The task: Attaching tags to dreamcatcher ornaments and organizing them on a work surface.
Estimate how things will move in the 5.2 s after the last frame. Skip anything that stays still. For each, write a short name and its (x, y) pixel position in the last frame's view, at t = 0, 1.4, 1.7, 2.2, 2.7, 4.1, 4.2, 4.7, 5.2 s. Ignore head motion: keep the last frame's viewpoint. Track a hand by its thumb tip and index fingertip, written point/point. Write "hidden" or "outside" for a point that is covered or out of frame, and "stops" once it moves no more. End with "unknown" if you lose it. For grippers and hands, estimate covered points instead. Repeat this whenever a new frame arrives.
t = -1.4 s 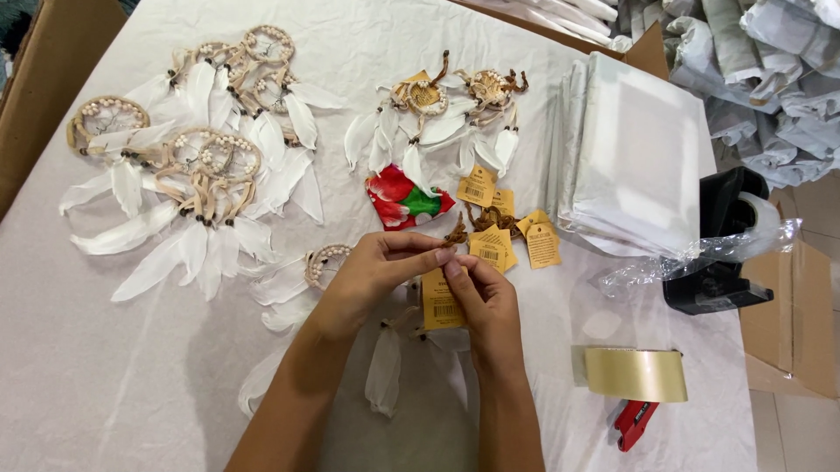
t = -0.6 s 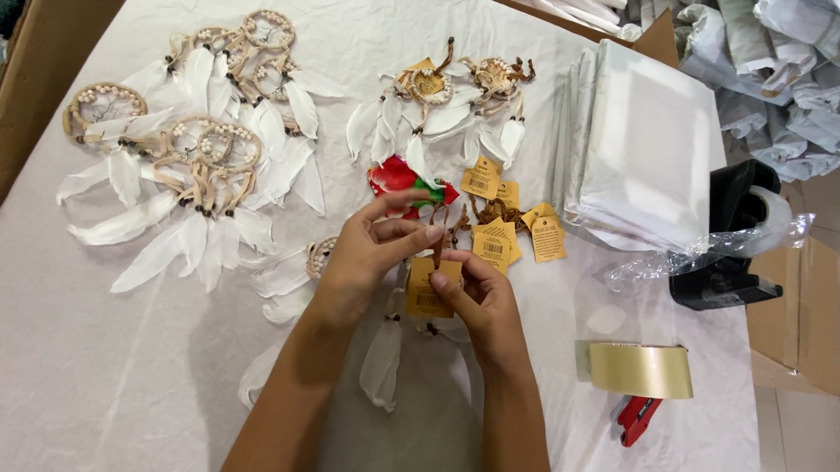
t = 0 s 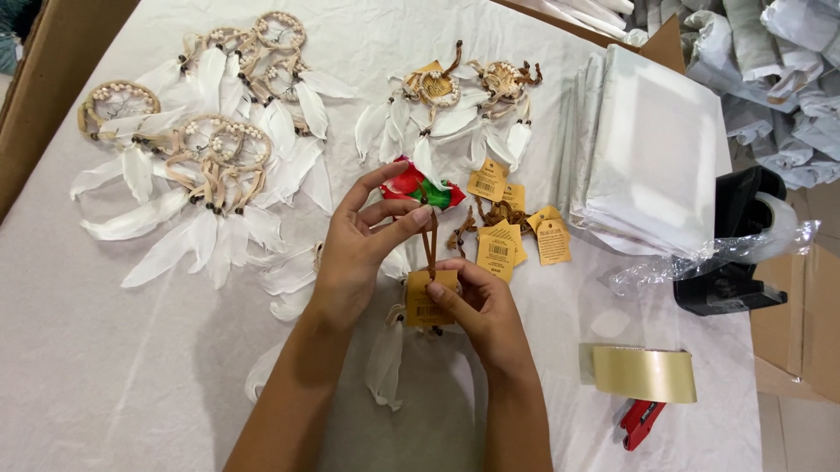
white feather dreamcatcher with yellow tag and cord: (420, 309) (418, 315) (423, 315) (426, 320) (441, 294) (481, 260) (487, 255) (499, 240) (476, 252)
left hand: (425, 213)/(401, 163) (412, 194)/(391, 173) (421, 199)/(402, 177) (420, 197)/(393, 175) (437, 226)/(467, 232) (463, 289)/(460, 302) (455, 284)/(451, 298) (393, 209)/(399, 227) (459, 262)/(464, 232)
right hand: (420, 290)/(423, 267) (418, 286)/(416, 277) (430, 272)/(419, 273) (429, 283)/(420, 290) (472, 267)/(462, 264) (538, 249)/(536, 246) (550, 251)/(550, 250) (569, 251)/(569, 250) (510, 255)/(513, 246)

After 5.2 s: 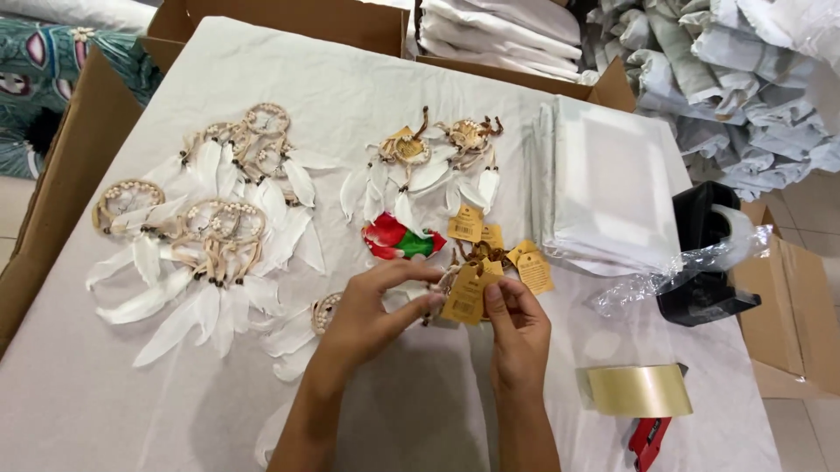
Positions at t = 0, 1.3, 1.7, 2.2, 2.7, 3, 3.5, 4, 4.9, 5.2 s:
white feather dreamcatcher with yellow tag and cord: (459, 291) (550, 161) (517, 127) (476, 161) stops
white feather dreamcatcher: (323, 319) (323, 319) (323, 319) (323, 319) (323, 319) (323, 319) (342, 332) (351, 330) (452, 280) (472, 267)
left hand: (440, 303)/(442, 275) (370, 246)/(379, 254) (340, 233)/(355, 234) (332, 231)/(347, 232) (325, 229)/(339, 229) (331, 235)/(344, 237) (344, 294)/(343, 290) (351, 316)/(339, 302) (412, 314)/(424, 317) (392, 311)/(404, 317)
right hand: (491, 290)/(493, 281) (603, 150)/(618, 141) (546, 103)/(562, 81) (512, 133)/(516, 120) (470, 172)/(469, 154) (420, 276)/(414, 260) (499, 264)/(489, 256) (504, 266)/(497, 258) (470, 275)/(469, 276) (490, 268)/(491, 272)

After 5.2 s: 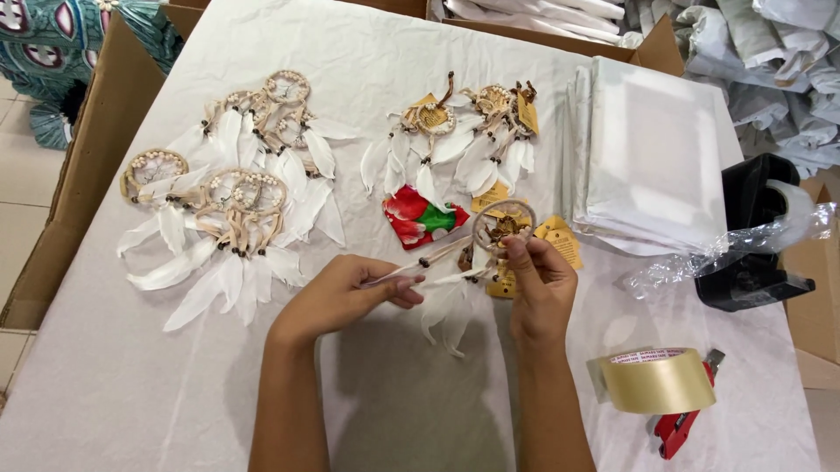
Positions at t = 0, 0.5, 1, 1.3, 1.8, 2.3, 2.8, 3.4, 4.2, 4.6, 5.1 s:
white feather dreamcatcher: (492, 240) (463, 245) (421, 256) (412, 244) (388, 227) (437, 265) (409, 261) (438, 282) (433, 312) stops
left hand: (408, 284)/(420, 291) (414, 254)/(414, 221) (408, 238)/(407, 236) (393, 229)/(394, 227) (359, 208)/(362, 206) (415, 246)/(417, 241) (394, 237)/(392, 251) (431, 266)/(431, 250) (431, 370)/(390, 379) (408, 279)/(404, 305) (414, 254)/(412, 241)
right hand: (512, 242)/(513, 246) (481, 249)/(482, 248) (447, 274)/(449, 257) (462, 263)/(459, 243) (461, 265)/(465, 256) (436, 290)/(440, 234) (420, 354)/(445, 382) (453, 262)/(452, 263) (441, 303)/(449, 298) (463, 277)/(475, 258) (487, 252)/(489, 245)

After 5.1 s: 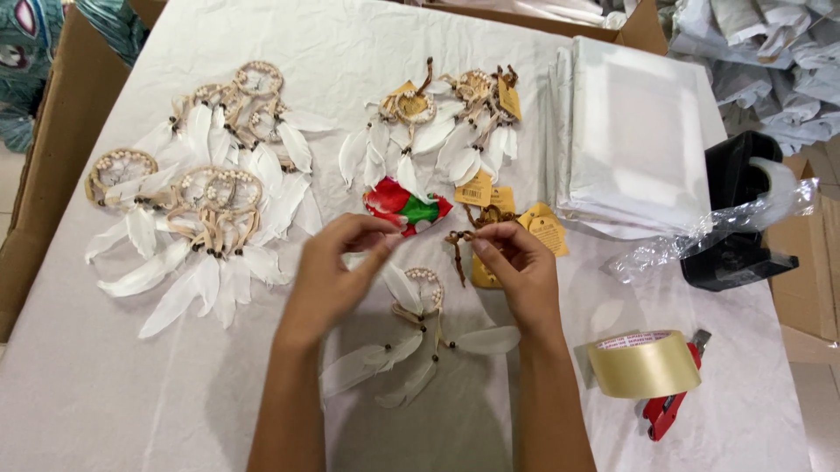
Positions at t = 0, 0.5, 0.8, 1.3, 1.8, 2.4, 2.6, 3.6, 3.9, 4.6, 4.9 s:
yellow barcode tag: (486, 269) (486, 269) (486, 269) (486, 269) (486, 269) (486, 269) (486, 269) (450, 258) (428, 241) (428, 245) (467, 243)
brown cord with bead: (463, 237) (458, 248) (459, 251) (462, 254) (458, 251) (540, 228) (526, 244) (482, 266) (477, 249) (477, 251) (514, 248)
left hand: (398, 247)/(397, 234) (440, 262)/(445, 249) (436, 263)/(437, 262) (449, 268)/(454, 263) (434, 267)/(434, 262) (437, 275)/(441, 270) (407, 248)/(413, 242) (444, 260)/(441, 246) (421, 241)/(412, 219) (428, 265)/(419, 232) (407, 282)/(410, 247)
right hand: (473, 242)/(475, 234) (475, 247)/(477, 243) (488, 238)/(491, 235) (479, 238)/(480, 233) (503, 234)/(503, 224) (556, 228)/(558, 220) (532, 253)/(519, 240) (444, 283)/(464, 255) (485, 262)/(471, 218) (464, 249)/(456, 237) (495, 238)/(491, 239)

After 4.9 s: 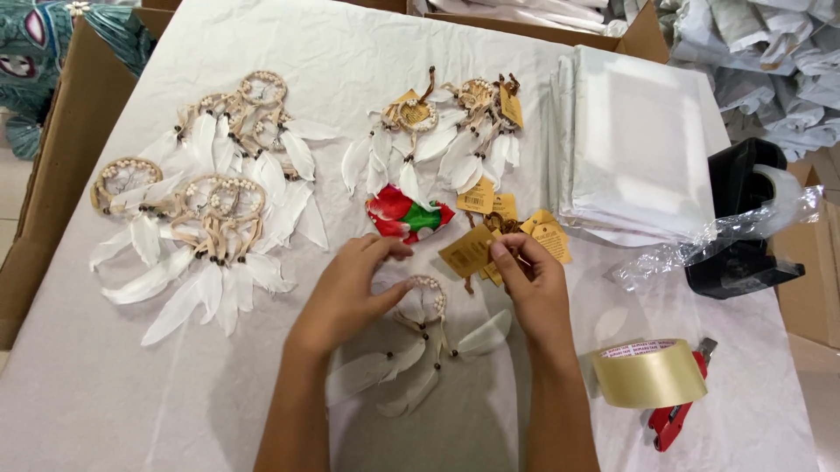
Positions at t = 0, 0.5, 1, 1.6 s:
white feather dreamcatcher: (421, 315) (424, 326) (423, 345) (425, 343)
yellow barcode tag: (467, 252) (450, 278) (424, 313) (422, 313)
brown cord with bead: (516, 256) (492, 266) hidden hidden
left hand: (408, 289)/(411, 254) (378, 345)/(382, 339) (384, 356)/(385, 339) (410, 298)/(400, 299)
right hand: (496, 245)/(492, 246) (463, 259)/(459, 259) (424, 295)/(425, 276) (423, 300)/(435, 278)

